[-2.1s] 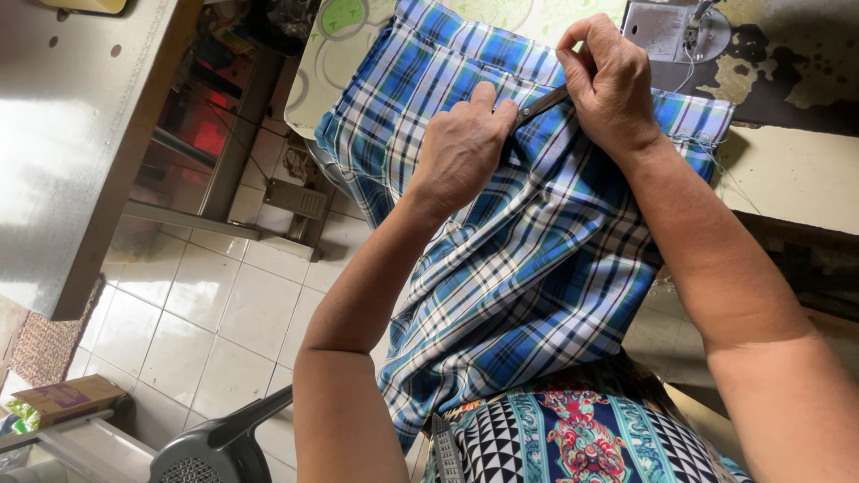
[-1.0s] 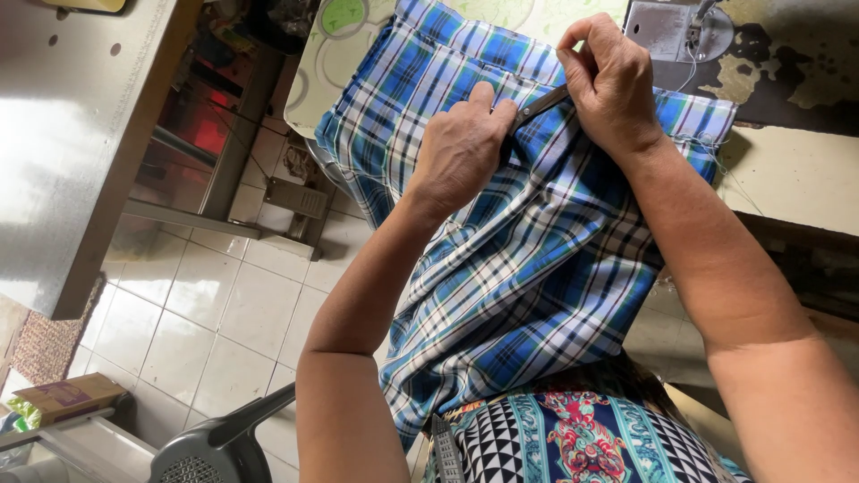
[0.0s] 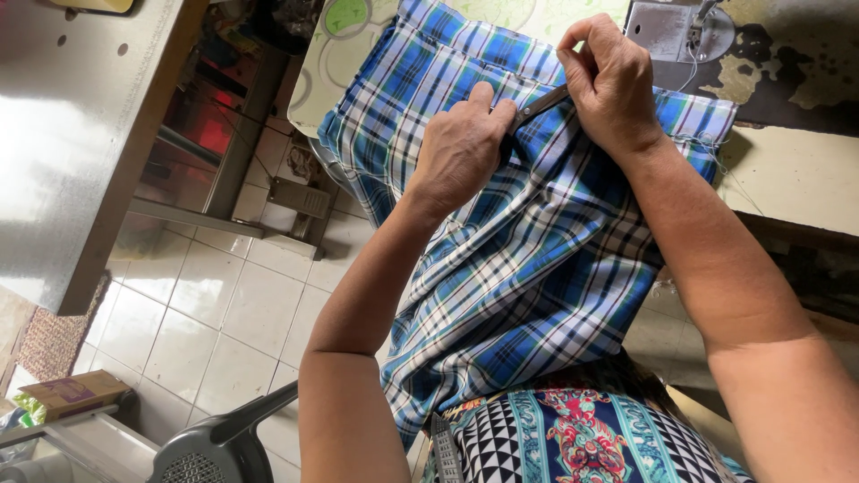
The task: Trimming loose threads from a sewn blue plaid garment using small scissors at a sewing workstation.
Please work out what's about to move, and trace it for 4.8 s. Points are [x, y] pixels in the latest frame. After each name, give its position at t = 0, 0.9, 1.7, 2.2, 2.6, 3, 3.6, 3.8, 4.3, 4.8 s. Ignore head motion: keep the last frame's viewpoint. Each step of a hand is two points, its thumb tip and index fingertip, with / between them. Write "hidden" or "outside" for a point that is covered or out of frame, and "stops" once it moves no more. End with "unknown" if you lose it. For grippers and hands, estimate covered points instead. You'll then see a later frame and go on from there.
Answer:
left hand: [496, 110]/[498, 121] [500, 111]/[497, 123] [501, 112]/[497, 121] [508, 114]/[498, 120] [510, 116]/[499, 117] stops

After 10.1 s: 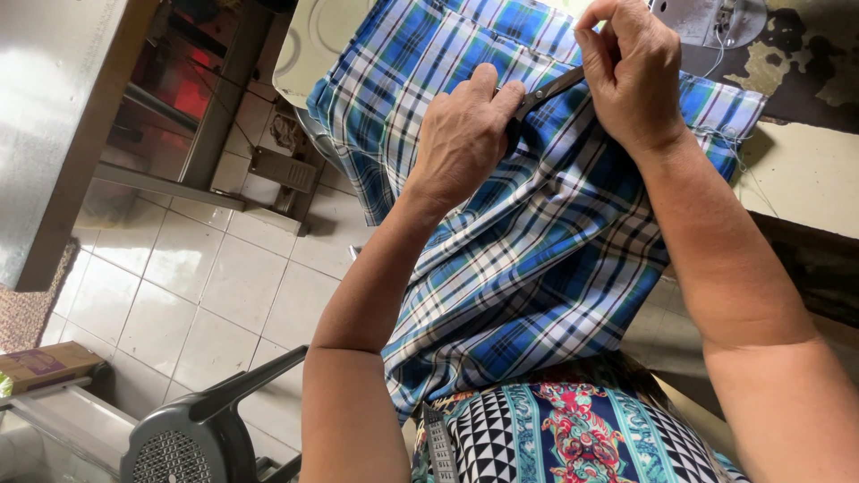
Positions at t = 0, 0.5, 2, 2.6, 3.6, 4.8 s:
black-handled scissors: [534, 98] [532, 97] [534, 96] [535, 96] [514, 117] [527, 111]
left hand: [514, 96]/[509, 92] [525, 99]/[509, 94] [521, 96]/[510, 87] [533, 99]/[507, 99] [472, 128]/[484, 126] [488, 100]/[492, 125]
right hand: [579, 21]/[581, 32] [580, 22]/[582, 32] [580, 21]/[582, 31] [585, 19]/[588, 28] [601, 11]/[603, 15] [602, 9]/[606, 16]

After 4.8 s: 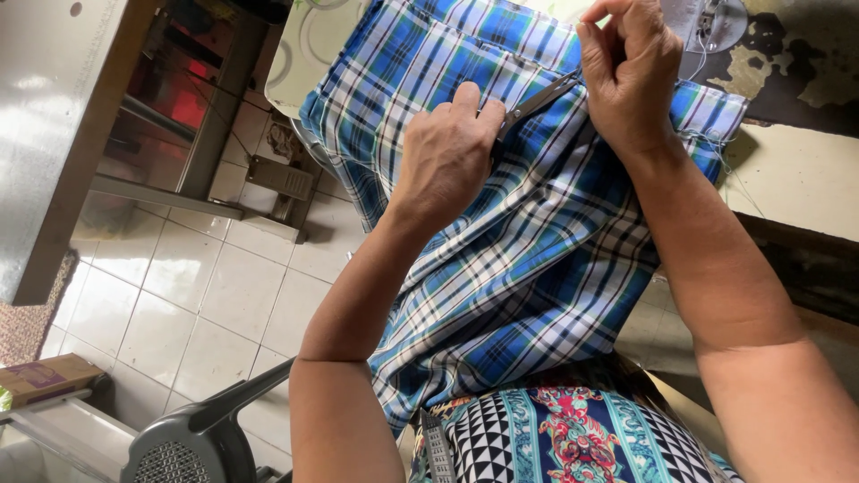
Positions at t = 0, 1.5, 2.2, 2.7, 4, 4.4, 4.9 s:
black-handled scissors: [513, 118] [517, 74] [477, 54] [459, 58] [410, 52] [411, 42] [511, 71]
left hand: [474, 107]/[479, 132] [501, 115]/[504, 90] [482, 89]/[480, 57] [481, 86]/[469, 62] [430, 52]/[411, 35] [435, 54]/[416, 38] [522, 106]/[516, 65]
right hand: [583, 18]/[587, 24] [575, 23]/[580, 31] [697, 75]/[714, 70] [566, 152]/[584, 86] [584, 115]/[608, 44] [761, 103]/[764, 84] [623, 112]/[640, 108]

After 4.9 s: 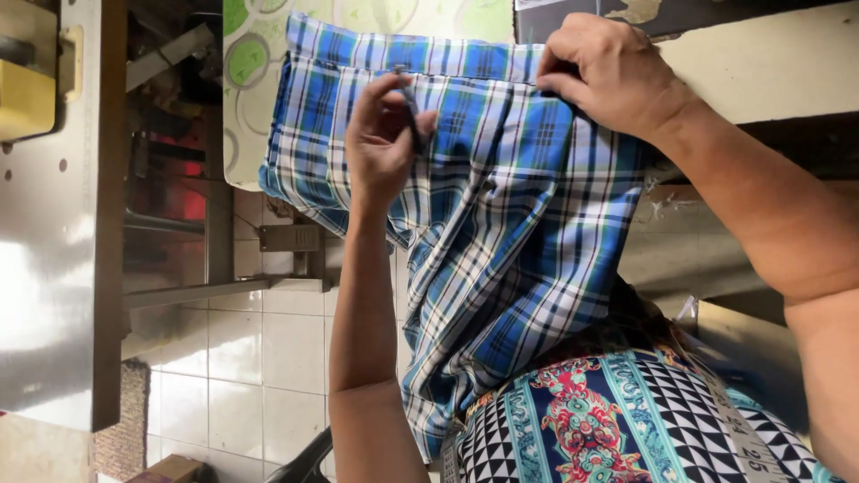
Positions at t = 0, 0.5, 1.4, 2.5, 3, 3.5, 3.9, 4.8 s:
black-handled scissors: [407, 94] [467, 94] [481, 93] [509, 86] [517, 89] [482, 55] [505, 78] [558, 91]
left hand: [430, 119]/[409, 87] [470, 139]/[467, 100] [478, 140]/[476, 99] [469, 102]/[479, 104] [489, 104]/[489, 98] [464, 113]/[474, 64] [485, 123]/[500, 83] [521, 98]/[528, 103]
right hand: [538, 82]/[551, 74] [548, 69]/[555, 54] [571, 47]/[572, 51] [557, 48]/[561, 50] [554, 55]/[558, 57] [813, 4]/[828, 5] [612, 76]/[625, 70] [618, 49]/[627, 51]

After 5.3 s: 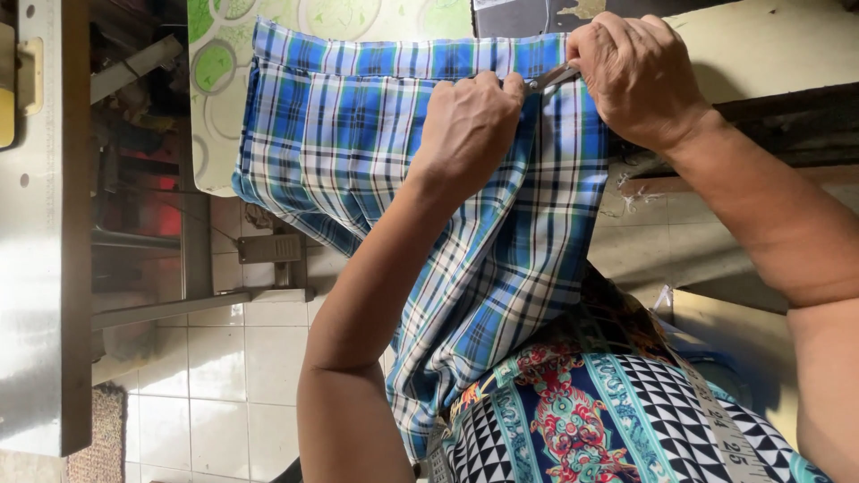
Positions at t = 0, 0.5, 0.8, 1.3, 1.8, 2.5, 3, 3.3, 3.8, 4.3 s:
black-handled scissors: [533, 86] [493, 51] [446, 69] [520, 90] [522, 84] [520, 77] [523, 86] [531, 107] [441, 135] [254, 190]
blue plaid garment: [454, 201] [454, 201] [454, 201] [454, 201] [454, 201] [454, 201] [451, 197] [435, 210] [401, 238] [349, 252]
left hand: [502, 95]/[502, 92] [473, 95]/[485, 69] [465, 97]/[460, 59] [478, 133]/[507, 82] [487, 110]/[511, 82] [483, 108]/[509, 81] [534, 139]/[519, 91] [568, 168]/[535, 102] [489, 162]/[458, 125] [333, 219]/[278, 172]
right hand: [587, 38]/[584, 56] outside [596, 66]/[624, 48] [613, 53]/[617, 68] [611, 70]/[611, 29] [631, 48]/[615, 43] [586, 84]/[624, 68] [556, 88]/[561, 87] [469, 123]/[483, 132] [455, 100]/[469, 57]

